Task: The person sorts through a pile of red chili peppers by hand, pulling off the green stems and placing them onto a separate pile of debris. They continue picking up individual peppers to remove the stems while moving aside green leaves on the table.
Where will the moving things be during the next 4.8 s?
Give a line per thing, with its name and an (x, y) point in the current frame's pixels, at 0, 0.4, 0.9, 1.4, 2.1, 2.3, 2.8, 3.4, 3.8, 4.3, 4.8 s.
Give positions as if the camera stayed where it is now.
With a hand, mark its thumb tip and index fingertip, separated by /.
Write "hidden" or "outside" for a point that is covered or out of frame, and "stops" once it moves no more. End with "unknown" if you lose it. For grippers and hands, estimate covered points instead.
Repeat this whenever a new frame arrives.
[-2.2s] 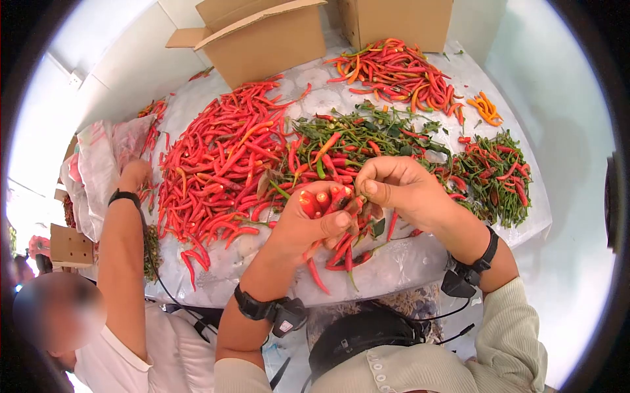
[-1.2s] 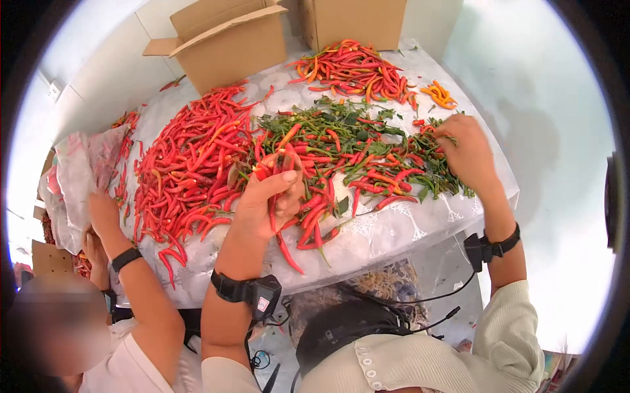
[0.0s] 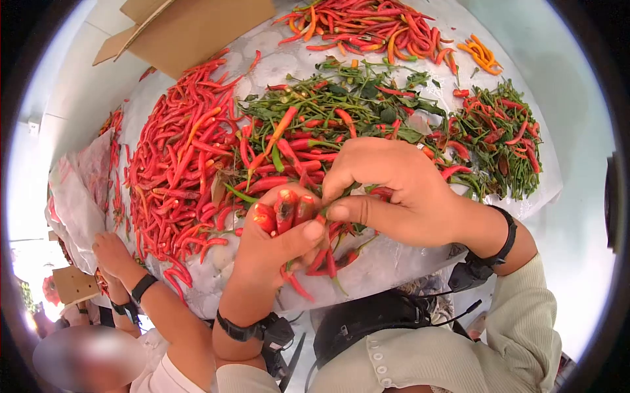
bunch of red chili peppers: (285, 214) (284, 228) (281, 230) (262, 207) (255, 205) (261, 203) (284, 211) (282, 201) (249, 204) (238, 205) (256, 208)
small red chili pepper: (321, 221) (323, 245) (323, 246) hidden hidden hidden hidden hidden hidden hidden hidden
red chili pepper with green stem: hidden hidden hidden hidden hidden (348, 206) (322, 219) (317, 190) hidden hidden hidden
red-orange chili pepper: hidden hidden hidden (415, 183) (415, 183) (415, 183) (415, 183) (415, 183) (415, 183) (400, 181) (324, 214)
left hand: (319, 225)/(313, 203) (320, 246)/(310, 232) (313, 243)/(316, 235) (283, 203)/(292, 197) (274, 203)/(285, 196) (287, 205)/(294, 196) (321, 218)/(316, 197) (317, 206)/(312, 187) (272, 203)/(275, 190) (251, 192)/(260, 186) (278, 192)/(287, 181)
right hand: (338, 215)/(336, 202) (339, 229)/(331, 227) (341, 221)/(333, 229) (525, 105)/(524, 95) (380, 148)/(383, 130) (359, 180)/(352, 166) (332, 200)/(335, 195) (349, 201)/(354, 195) (507, 92)/(506, 82) (410, 187)/(405, 176) (310, 197)/(310, 180)

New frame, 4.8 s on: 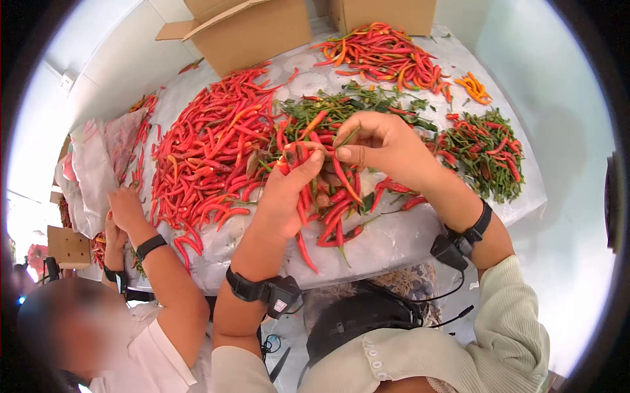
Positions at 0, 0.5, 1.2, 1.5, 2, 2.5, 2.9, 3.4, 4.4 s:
bunch of red chili peppers: (296, 163) (306, 170) (302, 164) (305, 164) (298, 160) (315, 170) (314, 172) (309, 165) (304, 159)
red-orange chili pepper: (344, 179) (330, 195) (316, 196) hidden hidden hidden hidden hidden hidden
red chili pepper: hidden hidden hidden hidden (403, 162) (336, 175) (334, 167) (330, 165) hidden
left hand: (316, 151)/(322, 148) (334, 171)/(330, 159) (323, 164)/(328, 160) (327, 165)/(325, 152) (312, 152)/(317, 151) (332, 169)/(336, 163) (331, 175)/(333, 170) (327, 169)/(332, 162) (320, 165)/(324, 159)
right hand: (340, 154)/(339, 146) (343, 158)/(345, 160) (430, 97)/(427, 100) (481, 146)/(477, 133) (407, 163)/(404, 149) (350, 164)/(347, 157) (348, 163)/(359, 155) (350, 162)/(357, 154) (472, 121)/(470, 109)

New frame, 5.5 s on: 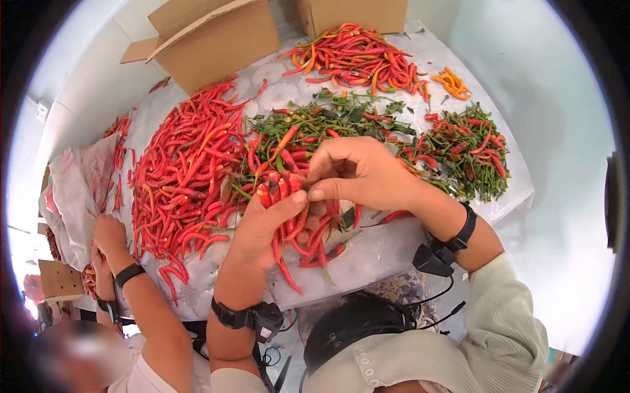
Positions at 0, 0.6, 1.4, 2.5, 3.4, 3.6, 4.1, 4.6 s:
bunch of red chili peppers: (281, 192) (278, 194) (277, 201) (255, 182) (286, 199) (285, 195) (278, 188) (275, 185)
red chili pepper: (300, 208) (297, 195) (293, 203) hidden hidden hidden hidden hidden
long red chili pepper: hidden hidden hidden (366, 161) (310, 223) (308, 223) (297, 215) hidden
left hand: (299, 195)/(306, 182) (305, 196)/(305, 188) (302, 215)/(304, 203) (271, 178)/(277, 179) (310, 197)/(315, 187) (310, 197)/(313, 186) (297, 188)/(302, 177) (289, 186)/(297, 177)
right hand: (318, 196)/(314, 185) (326, 194)/(324, 186) (326, 184)/(316, 199) (364, 170)/(361, 159) (324, 186)/(328, 183) (324, 188)/(329, 183) (397, 131)/(403, 120) (415, 179)/(410, 166)

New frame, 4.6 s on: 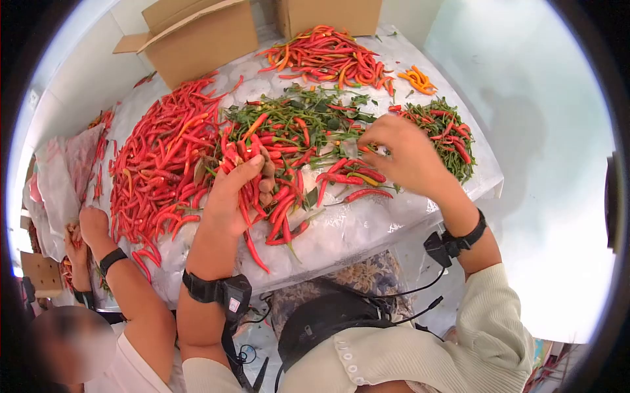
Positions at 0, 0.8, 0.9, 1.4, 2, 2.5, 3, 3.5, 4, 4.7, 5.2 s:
bunch of red chili peppers: (242, 157) (234, 159) (235, 158) (232, 159) (227, 155) (242, 158) (239, 154) (238, 157) (248, 163) (231, 163) (227, 156)
large red chili pepper: (368, 150) (278, 147) (281, 150) (274, 164) (280, 163) (283, 173) (443, 122) stops
curved red chili pepper: hidden hidden hidden hidden hidden hidden (370, 159) (353, 155) (271, 157) (256, 151) (257, 151)
left hand: (255, 158)/(262, 152) (257, 159)/(256, 148) (257, 160)/(256, 148) (260, 157)/(253, 147) (247, 160)/(247, 146) (259, 164)/(261, 148) (249, 157)/(258, 149) (253, 163)/(259, 150) (271, 169)/(272, 149) (266, 163)/(247, 141) (258, 156)/(243, 143)
right hand: (375, 157)/(368, 144) (284, 142)/(281, 143) (286, 144)/(282, 145) (285, 168)/(283, 152) (293, 159)/(284, 140) (302, 159)/(292, 142) (446, 121)/(448, 108) (375, 154)/(373, 142) (280, 163)/(279, 146) (273, 178)/(278, 172) (282, 178)/(285, 167)

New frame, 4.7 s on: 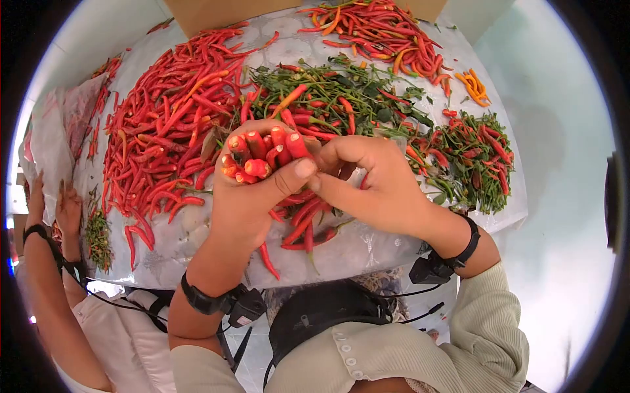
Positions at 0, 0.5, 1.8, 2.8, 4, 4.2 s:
bunch of red chili peppers: (258, 157) (253, 148) (259, 141) (248, 147) (292, 169) (276, 156)
curved red chili pepper: (299, 150) (301, 152) (346, 145) (508, 143) stops
long slender red chili pepper: (374, 193) (374, 193) (374, 193) (374, 193) (324, 191) (304, 193)
left hand: (310, 168)/(285, 128) (299, 156)/(278, 129) (269, 143)/(276, 118) (278, 150)/(278, 134) (320, 183)/(315, 155) (301, 170)/(303, 145)
right hand: (313, 186)/(319, 176) (325, 188)/(330, 172) (369, 166)/(376, 152) (409, 179)/(403, 167) (350, 168)/(350, 142) (417, 192)/(412, 172)

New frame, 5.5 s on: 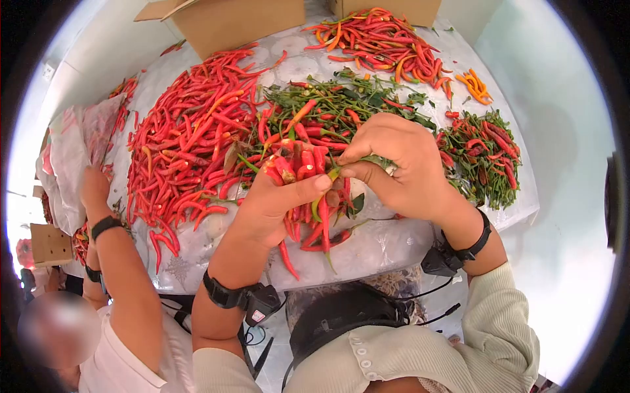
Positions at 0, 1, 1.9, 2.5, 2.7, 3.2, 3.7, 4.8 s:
bunch of red chili peppers: (295, 168) (269, 158) (282, 160) (253, 155) (255, 153) (247, 153) (254, 145) (280, 158)
long slender red chili pepper: (324, 206) (277, 188) (304, 187) hidden hidden hidden hidden hidden
yellow-green chili pepper: (322, 192) (277, 158) (297, 179) (273, 159) (272, 154) (261, 151) (262, 155) (304, 166)
curved red chili pepper with long stem: (417, 209) (417, 209) (339, 183) (485, 164) hidden hidden hidden hidden
clump of green leaves and stems: hidden (395, 158) (395, 158) (395, 158) (395, 158) (405, 163) (455, 176) (431, 149)
left hand: (325, 177)/(318, 152) (269, 148)/(290, 136) (303, 162)/(306, 148) (272, 156)/(279, 132) (273, 154)/(276, 138) (261, 153)/(268, 132) (261, 152)/(274, 130) (307, 171)/(306, 151)
right hand: (353, 170)/(354, 161) (466, 156)/(467, 146) (354, 181)/(347, 153) (495, 159)/(493, 138) (481, 150)/(488, 123) (419, 160)/(398, 138) (462, 118)/(462, 106) (420, 141)/(420, 129)

